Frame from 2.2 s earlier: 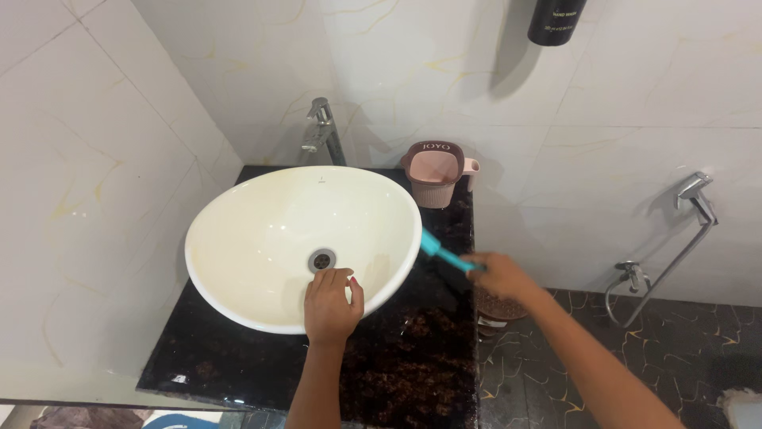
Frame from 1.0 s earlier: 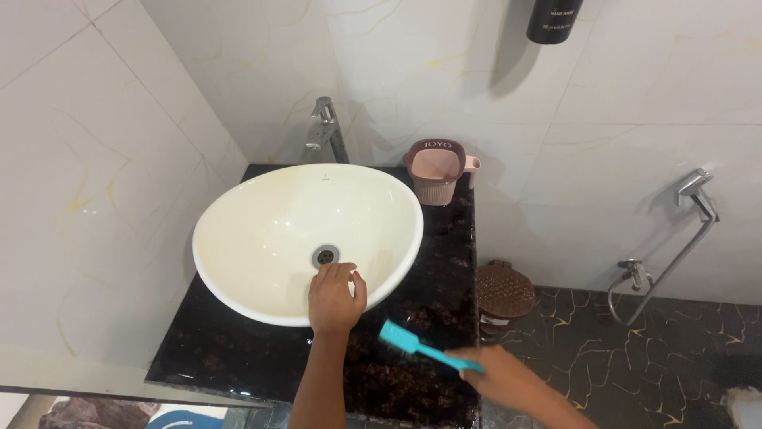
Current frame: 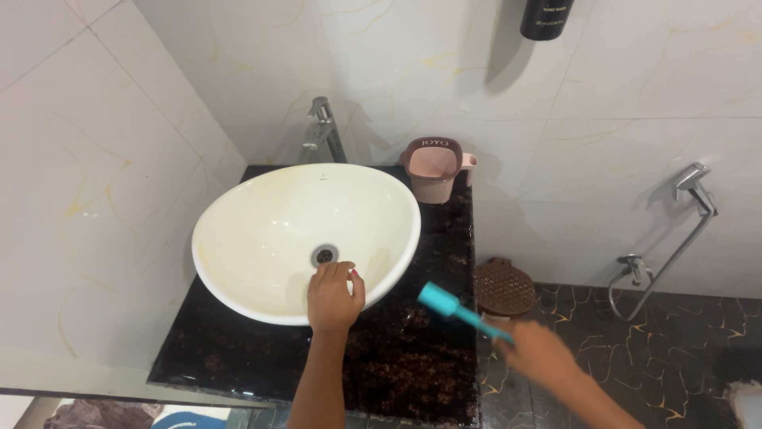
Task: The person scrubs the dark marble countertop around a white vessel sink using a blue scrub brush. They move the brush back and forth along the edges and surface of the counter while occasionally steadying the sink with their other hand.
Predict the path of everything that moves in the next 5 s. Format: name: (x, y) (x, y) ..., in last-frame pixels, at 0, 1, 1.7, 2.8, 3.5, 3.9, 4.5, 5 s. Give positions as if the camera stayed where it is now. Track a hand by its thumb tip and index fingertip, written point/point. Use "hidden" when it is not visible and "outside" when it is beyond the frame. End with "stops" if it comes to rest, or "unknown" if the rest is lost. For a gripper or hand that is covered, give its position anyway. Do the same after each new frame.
turquoise scrub brush: (462, 313) (510, 320) (505, 287) (491, 249) (427, 301) (392, 329) (412, 297) (430, 283)
right hand: (502, 348)/(490, 327) (547, 355)/(535, 328) (533, 321)/(526, 297) (513, 278)/(510, 259) (452, 334)/(452, 314) (423, 360)/(408, 335) (446, 298)/(430, 293) (454, 305)/(448, 289)

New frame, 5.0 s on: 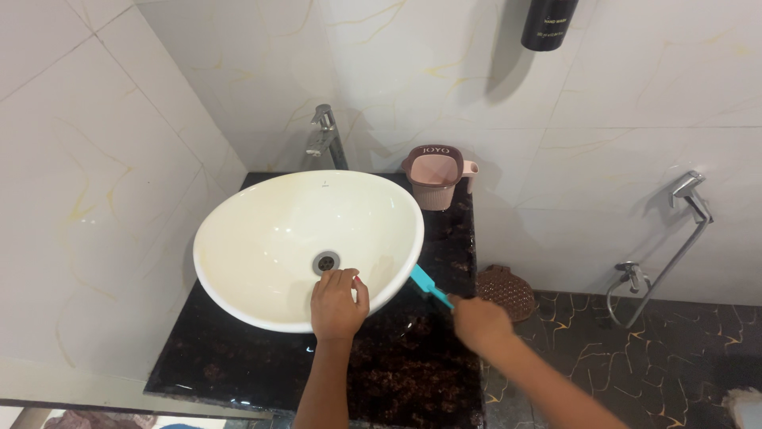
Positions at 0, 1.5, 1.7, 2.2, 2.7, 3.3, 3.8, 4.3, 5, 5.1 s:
turquoise scrub brush: (435, 291) (437, 339) (439, 347) (433, 358) (435, 367) (422, 382) (407, 391) (428, 382) (449, 406) (466, 413)
left hand: (355, 280)/(356, 276) (357, 279)/(356, 273) (359, 277)/(359, 272) (362, 307)/(349, 284) (365, 339)/(334, 305) (352, 355)/(335, 303) (346, 361)/(335, 304) (351, 366)/(335, 304) (355, 365)/(335, 304) (355, 362)/(335, 305)
right hand: (459, 313)/(452, 297) (467, 373)/(458, 347) (474, 378)/(462, 353) (467, 393)/(455, 366) (468, 401)/(455, 372) (457, 412)/(439, 386) (438, 422)/(422, 396) (459, 415)/(446, 389) outside/(469, 411) outside/(486, 416)

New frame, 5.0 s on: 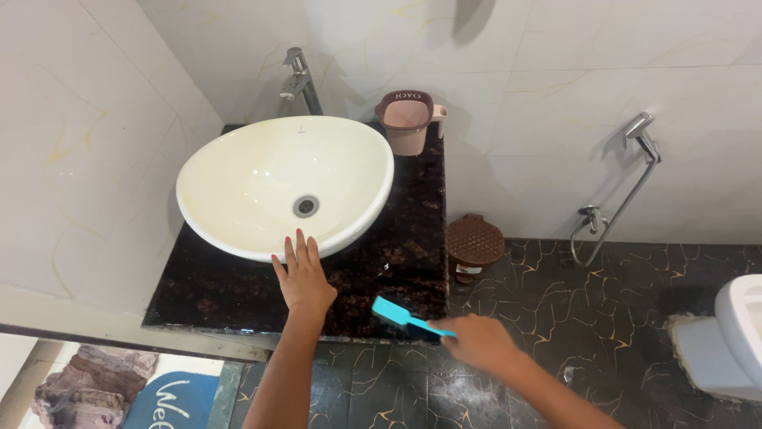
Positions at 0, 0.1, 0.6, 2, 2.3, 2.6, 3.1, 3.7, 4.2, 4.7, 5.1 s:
turquoise scrub brush: (413, 321) (428, 325) (383, 332) (455, 286) (443, 288) (421, 312) (392, 324) (392, 259) (391, 261) (410, 278) (437, 272)
right hand: (447, 341)/(431, 325) (462, 343)/(446, 328) (420, 346)/(402, 334) (491, 309)/(477, 290) (478, 311)/(463, 293) (460, 325)/(443, 310) (428, 338)/(411, 321) (412, 277)/(408, 267) (416, 277)/(407, 264) (438, 298)/(430, 281) (467, 293)/(454, 275)

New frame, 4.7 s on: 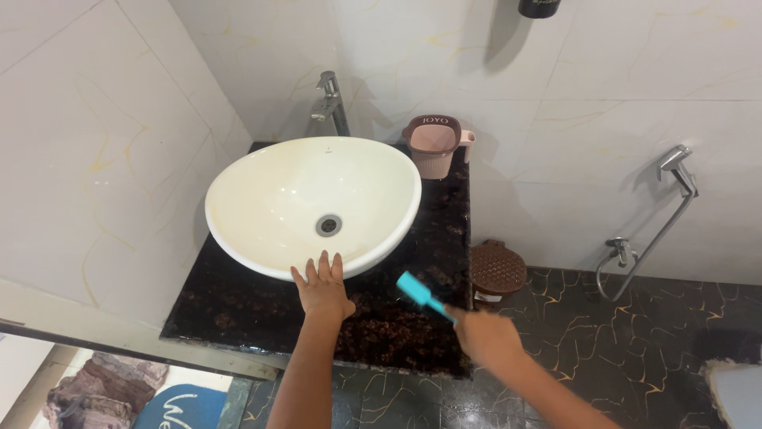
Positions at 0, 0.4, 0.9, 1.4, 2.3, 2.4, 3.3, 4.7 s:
turquoise scrub brush: (432, 303) (460, 297) (435, 259) (456, 234) (486, 247) (487, 248) (489, 311) (464, 366)
right hand: (462, 325)/(452, 307) (492, 321)/(478, 302) (462, 276)/(452, 260) (477, 252)/(471, 238) (508, 272)/(503, 253) (509, 271)/(504, 254) (517, 349)/(509, 321) (507, 404)/(490, 376)

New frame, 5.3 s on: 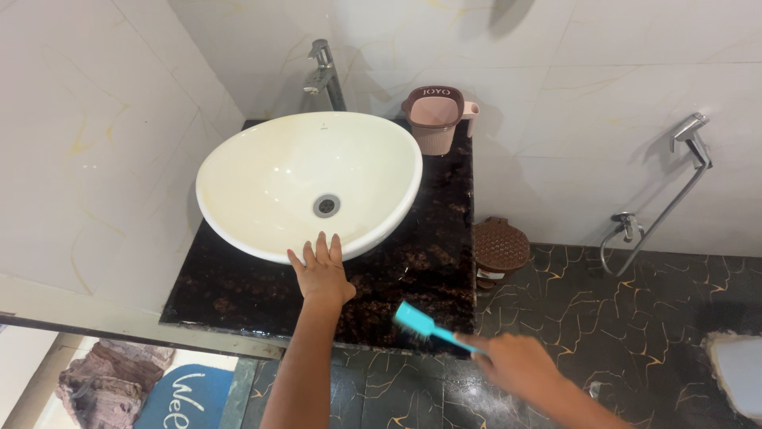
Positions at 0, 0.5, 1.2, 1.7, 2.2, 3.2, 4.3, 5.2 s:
turquoise scrub brush: (437, 331) (386, 345) (465, 267) (401, 312) (443, 246) (449, 313) (441, 335) (421, 281)
right hand: (476, 358)/(460, 336) (420, 367)/(403, 352) (495, 291)/(483, 270) (436, 331)/(418, 313) (466, 266)/(455, 248) (485, 338)/(469, 316) (482, 361)/(464, 340) (452, 301)/(435, 282)

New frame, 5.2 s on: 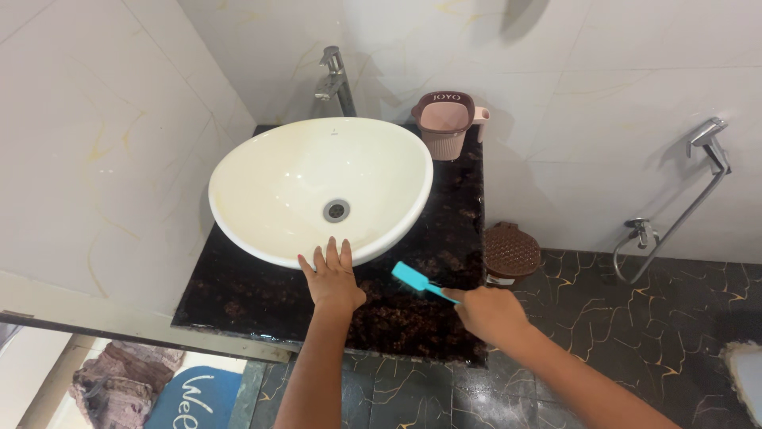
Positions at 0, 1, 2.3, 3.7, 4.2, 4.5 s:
turquoise scrub brush: (430, 287) (445, 239) (450, 301) (478, 298) (455, 288) (453, 270)
right hand: (461, 308)/(445, 288) (472, 257)/(460, 242) (485, 329)/(468, 305) (513, 325)/(497, 300) (484, 310)/(469, 288) (482, 292)/(467, 274)

